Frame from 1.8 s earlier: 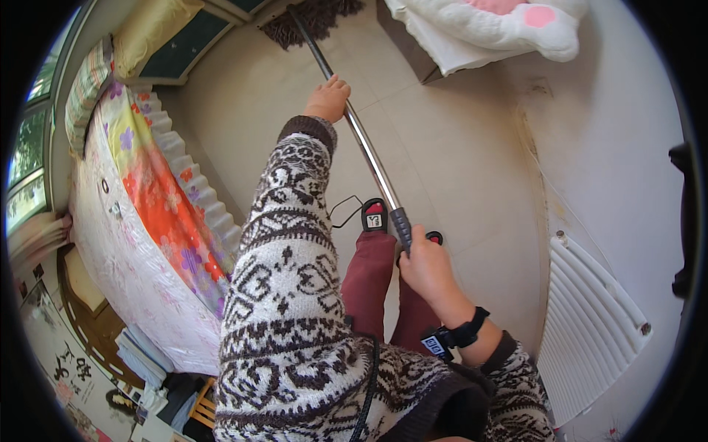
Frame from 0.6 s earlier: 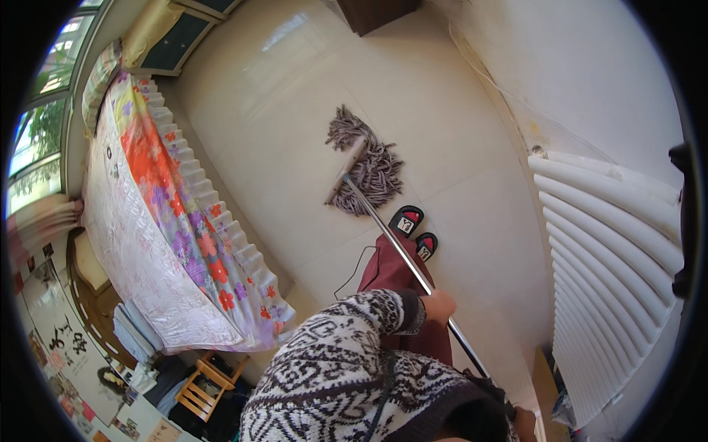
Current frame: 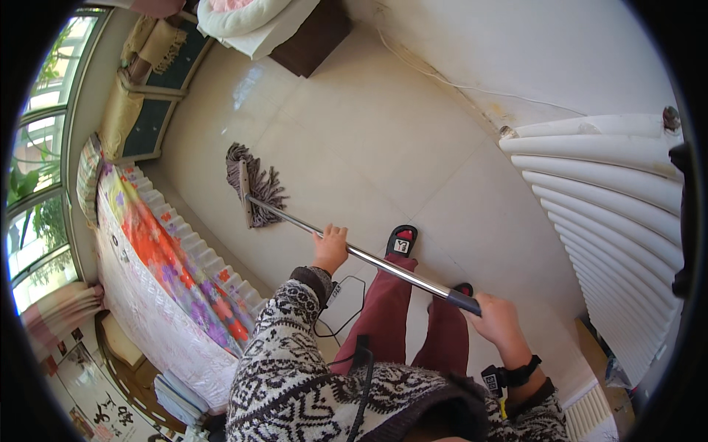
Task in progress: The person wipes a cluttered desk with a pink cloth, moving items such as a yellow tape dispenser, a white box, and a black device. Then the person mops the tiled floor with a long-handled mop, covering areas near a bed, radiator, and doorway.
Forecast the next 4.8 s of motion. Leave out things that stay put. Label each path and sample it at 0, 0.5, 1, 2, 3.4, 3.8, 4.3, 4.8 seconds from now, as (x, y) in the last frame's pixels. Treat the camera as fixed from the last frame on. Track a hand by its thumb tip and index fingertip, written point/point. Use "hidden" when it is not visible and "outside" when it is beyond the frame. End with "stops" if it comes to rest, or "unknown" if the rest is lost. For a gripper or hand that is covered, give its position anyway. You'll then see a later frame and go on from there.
long-handled string mop: (345, 248) (413, 195) (455, 224) (533, 324) (465, 310) (492, 330) (439, 269) (359, 296)
left hand: (344, 246)/(346, 231) (425, 230)/(437, 216) (447, 248)/(456, 234) (536, 360)/(536, 357) (488, 344)/(490, 332) (504, 393)/(505, 391) (451, 280)/(452, 269) (373, 290)/(372, 281)
right hand: (470, 316)/(481, 307) (495, 360)/(506, 357) (478, 369)/(484, 369) (560, 434)/(562, 433) (519, 397)/(522, 394) outside (494, 358)/(497, 350) (439, 344)/(440, 338)

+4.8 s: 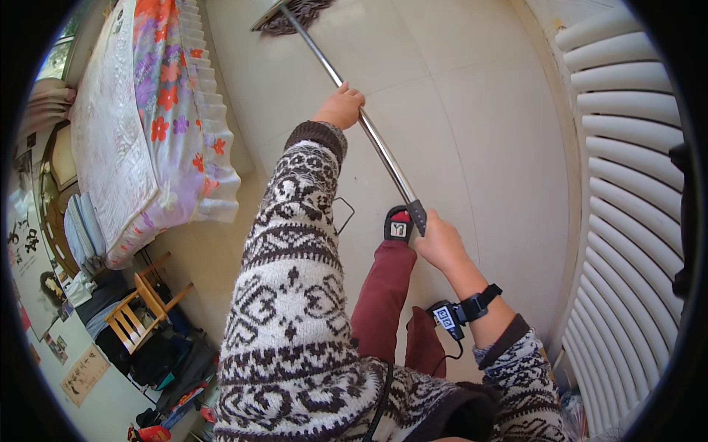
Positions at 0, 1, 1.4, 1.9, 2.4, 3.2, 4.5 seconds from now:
long-handled string mop: (338, 84) (448, 354) (476, 317) (383, 204) (366, 290) (464, 380) (472, 366)
left hand: (355, 112)/(361, 101) (441, 426)/(445, 422) (471, 343)/(475, 339) (394, 221)/(397, 205) (381, 293)/(384, 282) (462, 423)/(464, 421) (466, 344)/(482, 337)
right hand: (423, 237)/(428, 227) outside (466, 436)/(474, 433) (426, 331)/(431, 323) (445, 396)/(450, 391) outside (457, 417)/(463, 416)

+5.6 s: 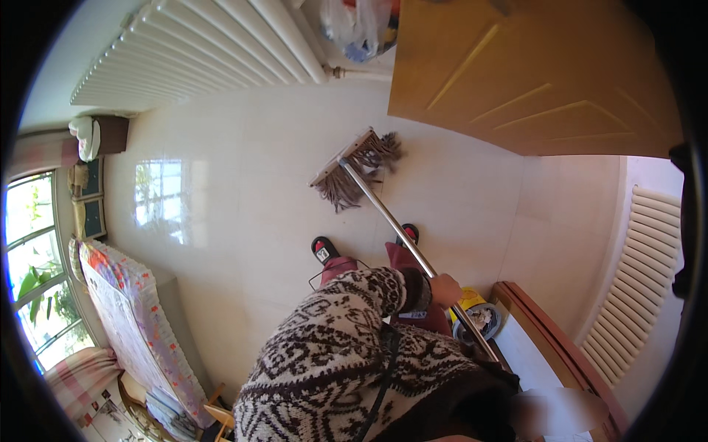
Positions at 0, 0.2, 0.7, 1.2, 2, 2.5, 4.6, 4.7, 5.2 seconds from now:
long-handled string mop: (407, 241) (403, 209) (342, 162) (315, 175) (337, 181) (320, 157) (476, 299) (454, 315) (411, 322)
wooden door with metal handle: (531, 77) (531, 77) (531, 77) (535, 69) (555, 258) (529, 288) stops
left hand: (441, 303)/(442, 298) (419, 242)/(419, 237) (371, 185)/(364, 178) (303, 170)/(300, 168) (323, 176)/(319, 170) (326, 163)/(319, 157) (465, 292)/(465, 289) (438, 310)/(439, 307) (402, 325)/(406, 318)
right hand: (505, 403)/(512, 396) (496, 356)/(503, 347) (456, 289)/(464, 266) (485, 16)/(508, 15) (522, 353)/(537, 350) (440, 206)/(448, 193) (482, 435)/(468, 437) outside unknown

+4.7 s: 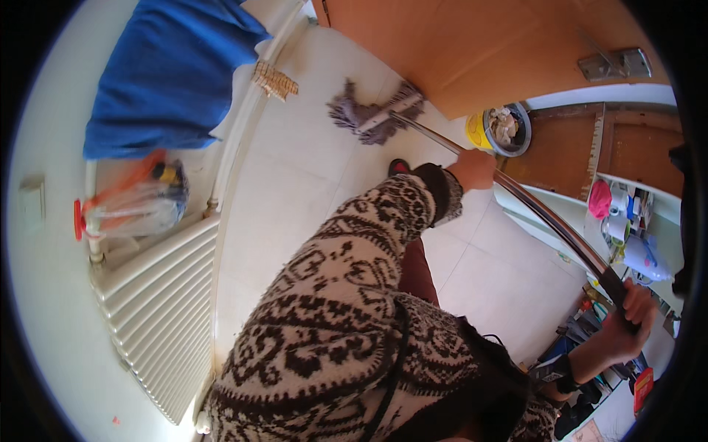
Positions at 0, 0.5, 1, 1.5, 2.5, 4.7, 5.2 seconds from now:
long-handled string mop: (487, 170) (477, 226) (354, 146) (397, 189) (492, 206) (343, 277) (302, 235)
left hand: (484, 176)/(482, 172) (476, 239)/(471, 229) (354, 137)/(350, 133) (394, 179)/(388, 175) (508, 184)/(498, 176) (390, 228)/(376, 225) (339, 200)/(332, 196)

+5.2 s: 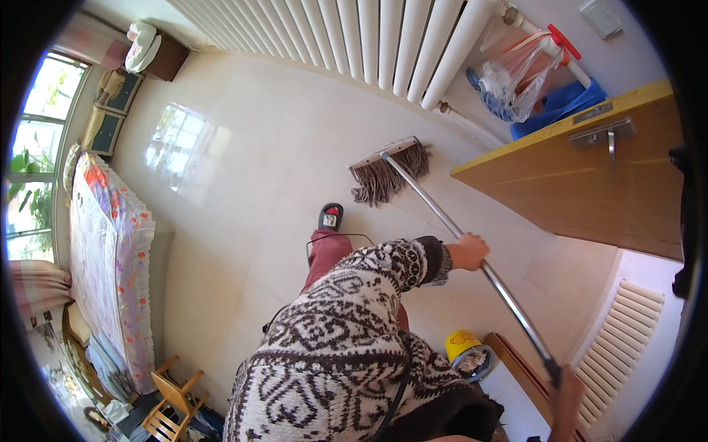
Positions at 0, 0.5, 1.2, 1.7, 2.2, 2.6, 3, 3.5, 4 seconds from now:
long-handled string mop: (456, 232) (398, 146) (286, 83) (261, 113) (299, 181) (386, 260) (398, 241) (343, 206) (197, 237)
left hand: (477, 263)/(477, 256) (423, 174)/(424, 168) (294, 95)/(296, 93) (271, 128)/(275, 124) (319, 196)/(316, 188) (434, 300)/(437, 292) (427, 268)/(428, 266) (358, 214)/(352, 208) (219, 216)/(217, 217)
right hand: (557, 379)/(565, 370) (523, 250)/(526, 241) (348, 115)/(350, 108) (321, 157)/(321, 149) (412, 235)/(411, 226) (526, 366)/(533, 365) (522, 332)/(528, 328) (446, 196)/(445, 188) (439, 41)/(438, 25)

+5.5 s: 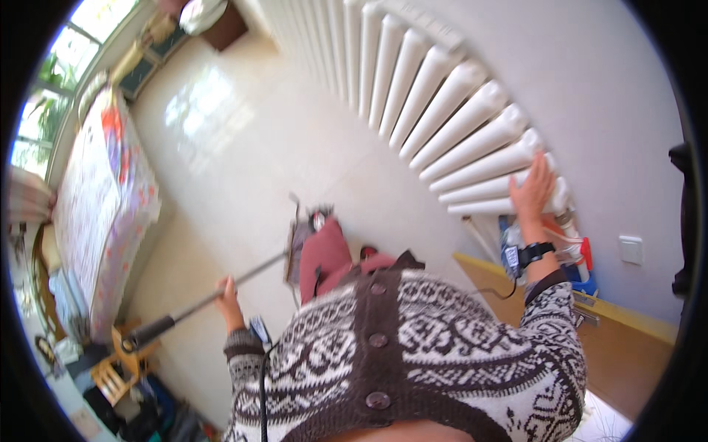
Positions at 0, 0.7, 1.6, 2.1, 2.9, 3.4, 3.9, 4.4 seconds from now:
long-handled string mop: (221, 292) (225, 269) (342, 276) (269, 243) (361, 271) (415, 289) (300, 251) (234, 288)
left hand: (230, 280)/(231, 279) (246, 258)/(244, 259) (387, 294)/(386, 293) (282, 247)/(281, 244) (387, 281)/(385, 278) (466, 335)/(468, 331) (325, 259)/(325, 255) (254, 287)/(251, 281)
right hand: (516, 176)/(539, 153) (510, 172)/(535, 149) (487, 335)/(493, 325) (358, 304)/(362, 294) (473, 335)/(480, 328) (558, 388)/(563, 388) (404, 309)/(405, 301) (305, 310)/(302, 303)

